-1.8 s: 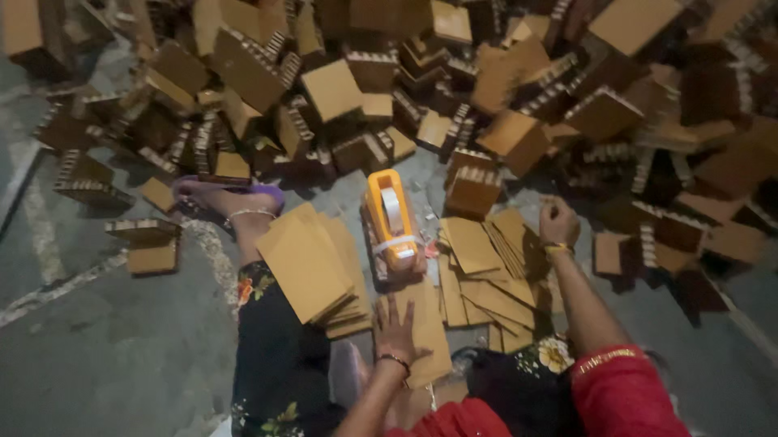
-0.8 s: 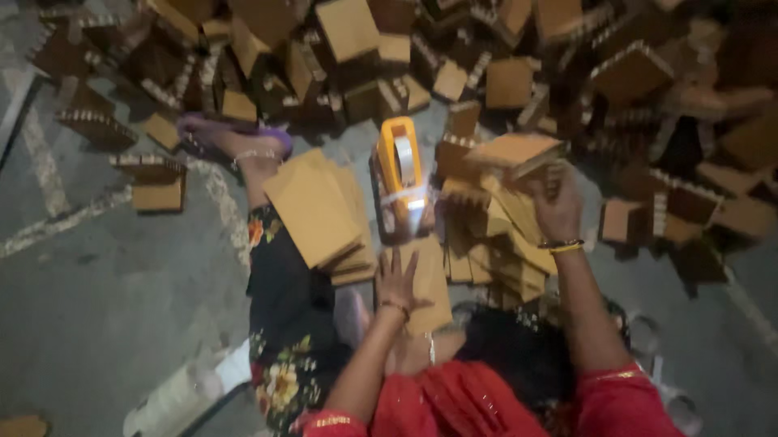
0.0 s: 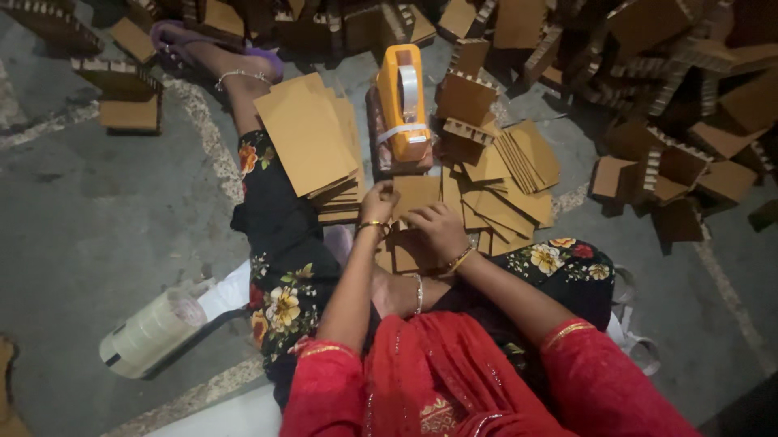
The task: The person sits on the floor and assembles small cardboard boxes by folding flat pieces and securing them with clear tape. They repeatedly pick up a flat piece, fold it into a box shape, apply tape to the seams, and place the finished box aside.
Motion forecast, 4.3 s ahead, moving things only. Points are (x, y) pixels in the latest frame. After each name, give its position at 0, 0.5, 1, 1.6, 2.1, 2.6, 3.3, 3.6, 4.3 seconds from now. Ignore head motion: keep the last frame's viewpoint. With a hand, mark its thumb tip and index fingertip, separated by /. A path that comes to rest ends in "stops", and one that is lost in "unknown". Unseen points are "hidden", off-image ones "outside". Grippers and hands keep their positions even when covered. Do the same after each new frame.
L-shaped honeycomb cardboard piece: (416, 231) (409, 235) (407, 236) (404, 224) (406, 212) (406, 221) (408, 202) (408, 204) (416, 208)
flat cardboard sheet: hidden (527, 152) (514, 149) (495, 178) (407, 228) (404, 237) (406, 222) (409, 221) (412, 226)
left hand: (402, 195)/(395, 190) (394, 232)/(403, 208) (387, 234)/(396, 212) (390, 223)/(388, 201) (378, 217)/(385, 198) (394, 224)/(390, 205) (381, 198)/(396, 179) (386, 193)/(397, 182) (391, 193)/(402, 185)
right hand: (408, 235)/(403, 217) (433, 197)/(432, 187) (514, 165)/(536, 146) (515, 182)/(513, 166) (414, 238)/(430, 201) (417, 219)/(418, 198) (412, 198)/(414, 170) (404, 114)/(410, 112) (416, 198)/(424, 175)

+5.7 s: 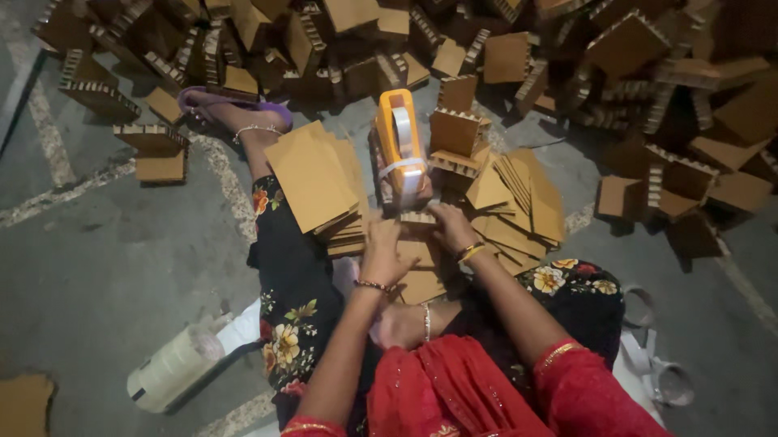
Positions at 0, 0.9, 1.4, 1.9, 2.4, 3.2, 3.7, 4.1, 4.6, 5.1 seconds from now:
L-shaped honeycomb cardboard piece: (417, 233) (423, 239) (423, 245) (435, 246) (405, 239) (425, 227) (425, 228) (430, 230) (438, 226) (439, 90)
flat cardboard sheet: (416, 250) (421, 256) (424, 259) (430, 263) (406, 254) (430, 242) (429, 242) (433, 242) (436, 239) (442, 102)
left hand: (415, 257)/(404, 229) (411, 236)/(415, 218) (408, 238)/(413, 221) (419, 247)/(432, 239) (397, 239)/(380, 208) (413, 236)/(418, 211) (414, 237)/(417, 214) (412, 239)/(420, 217) (418, 238)/(420, 215) (401, 244)/(389, 230)
right hand: (434, 231)/(425, 212) (429, 240)/(436, 246) (414, 198)/(413, 201) (433, 231)/(426, 223) (424, 241)/(415, 222) (443, 224)/(440, 229) (428, 216)/(432, 196) (429, 204)/(435, 203) (466, 223)/(458, 202) (525, 144)/(520, 126)

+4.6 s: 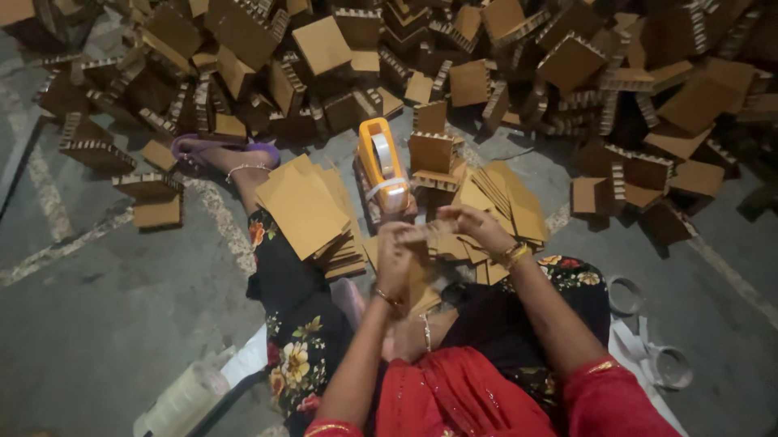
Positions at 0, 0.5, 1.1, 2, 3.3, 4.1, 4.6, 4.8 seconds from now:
L-shaped honeycomb cardboard piece: (424, 237) (409, 110) hidden hidden hidden hidden hidden hidden
flat cardboard sheet: (424, 250) (413, 121) hidden hidden hidden hidden hidden hidden
L-shaped honeycomb cardboard piece: (434, 188) (434, 188) (444, 189) (415, 247) (422, 273) (414, 261) stops
flat cardboard sheet: hidden hidden hidden hidden (523, 192) (523, 192) (522, 201) (497, 197)
left hand: (407, 251)/(406, 228) (393, 260)/(380, 248) (394, 271)/(363, 243) (391, 241)/(399, 225) (397, 249)/(389, 239) (385, 253)/(389, 242) stops
right hand: (450, 231)/(441, 212) (494, 150)/(488, 135) (463, 192)/(471, 173) (448, 276)/(439, 255) (438, 285)/(424, 276) (445, 238)/(442, 220) (520, 206)/(543, 195) (496, 209)/(508, 205)

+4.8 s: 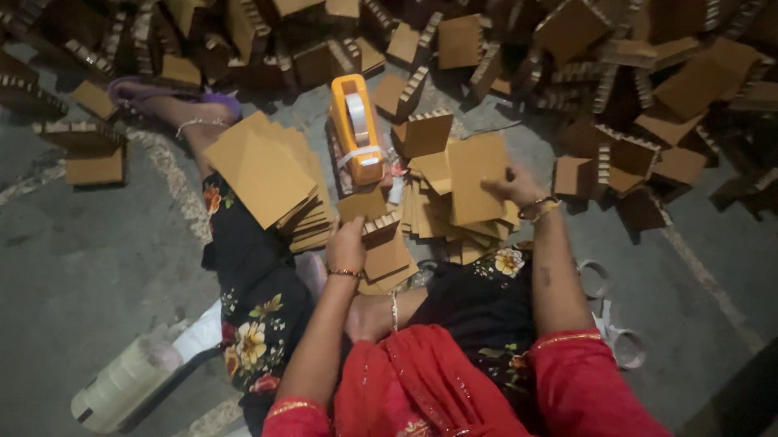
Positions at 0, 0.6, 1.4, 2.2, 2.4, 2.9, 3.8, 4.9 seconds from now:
L-shaped honeycomb cardboard piece: (383, 242) (390, 235) (390, 235) (386, 228) stops
flat cardboard sheet: (478, 178) (393, 251) (386, 256) (384, 243) (383, 245) (387, 246) (385, 250) (385, 253)
left hand: (353, 234)/(363, 222) (363, 231)/(371, 218) (376, 245)/(376, 224) (362, 223)/(373, 208) (362, 223)/(374, 206) (363, 227)/(378, 212) (368, 234)/(335, 207) (377, 228)/(373, 204)
right hand: (476, 190)/(488, 186) (407, 252)/(409, 235) (404, 265)/(384, 245) (392, 186)/(393, 190) (398, 227)/(410, 227) (385, 194)/(393, 191) (405, 226)/(403, 200) (394, 218)/(412, 203)

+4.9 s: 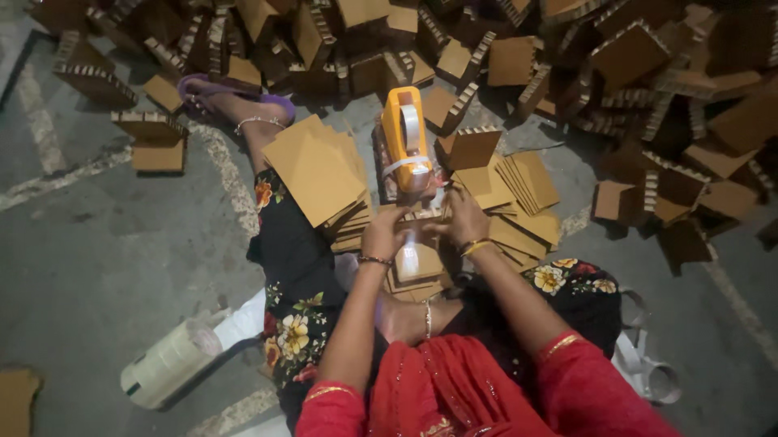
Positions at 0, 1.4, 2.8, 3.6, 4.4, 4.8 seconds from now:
L-shaped honeycomb cardboard piece: (421, 231) (418, 238) (421, 224) (411, 211) (407, 228) (414, 239)
flat cardboard sheet: (418, 256) (417, 253) (423, 237) hidden (407, 239) (416, 254)
left hand: (409, 232)/(407, 209) (402, 235)/(407, 217) (407, 227)/(410, 211) (405, 220)/(397, 206) (397, 221)/(387, 208) (404, 244)/(393, 219)
right hand: (427, 223)/(445, 210) (429, 236)/(425, 222) (432, 252)/(436, 242) (428, 258)/(424, 251) (434, 253)/(438, 238) (440, 245)/(454, 227)

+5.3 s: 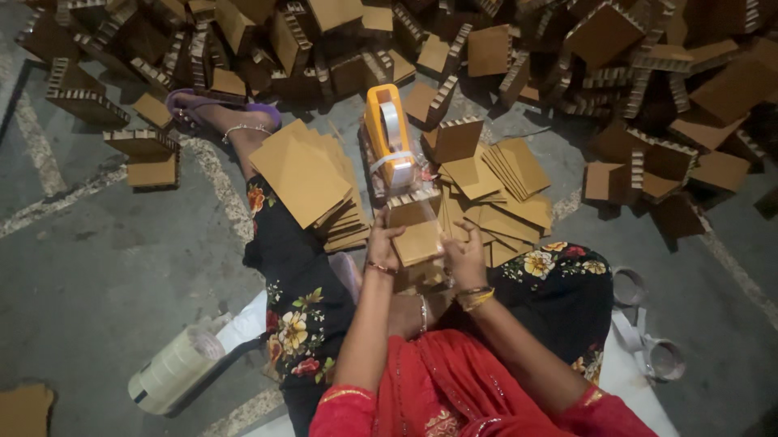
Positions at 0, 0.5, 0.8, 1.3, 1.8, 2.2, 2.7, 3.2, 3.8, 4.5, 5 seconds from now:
L-shaped honeycomb cardboard piece: (415, 225) (408, 224) (404, 216) (412, 215) (417, 225) (408, 224) (404, 224) (410, 225) (435, 230) hidden hidden
flat cardboard sheet: (417, 239) (413, 238) (401, 211) (408, 208) (415, 214) (406, 214) (408, 236) (413, 240) (437, 248) hidden hidden
left hand: (404, 231)/(390, 205) (397, 232)/(392, 212) (403, 223)/(409, 215) (408, 224)/(418, 220) (406, 230)/(407, 216) (399, 230)/(398, 210) (395, 227)/(387, 200) (391, 227)/(394, 202) (421, 228)/(413, 197) (273, 203)/(268, 180) (280, 215)/(282, 208)
right hand: (444, 238)/(454, 224) (445, 246)/(456, 232) (438, 252)/(456, 231) (435, 236)/(437, 187) (429, 259)/(431, 192) (424, 242)/(422, 219) (413, 188)/(414, 179) (422, 192)/(413, 189) (462, 227)/(459, 197) (565, 97)/(538, 86) (602, 161)/(602, 161)

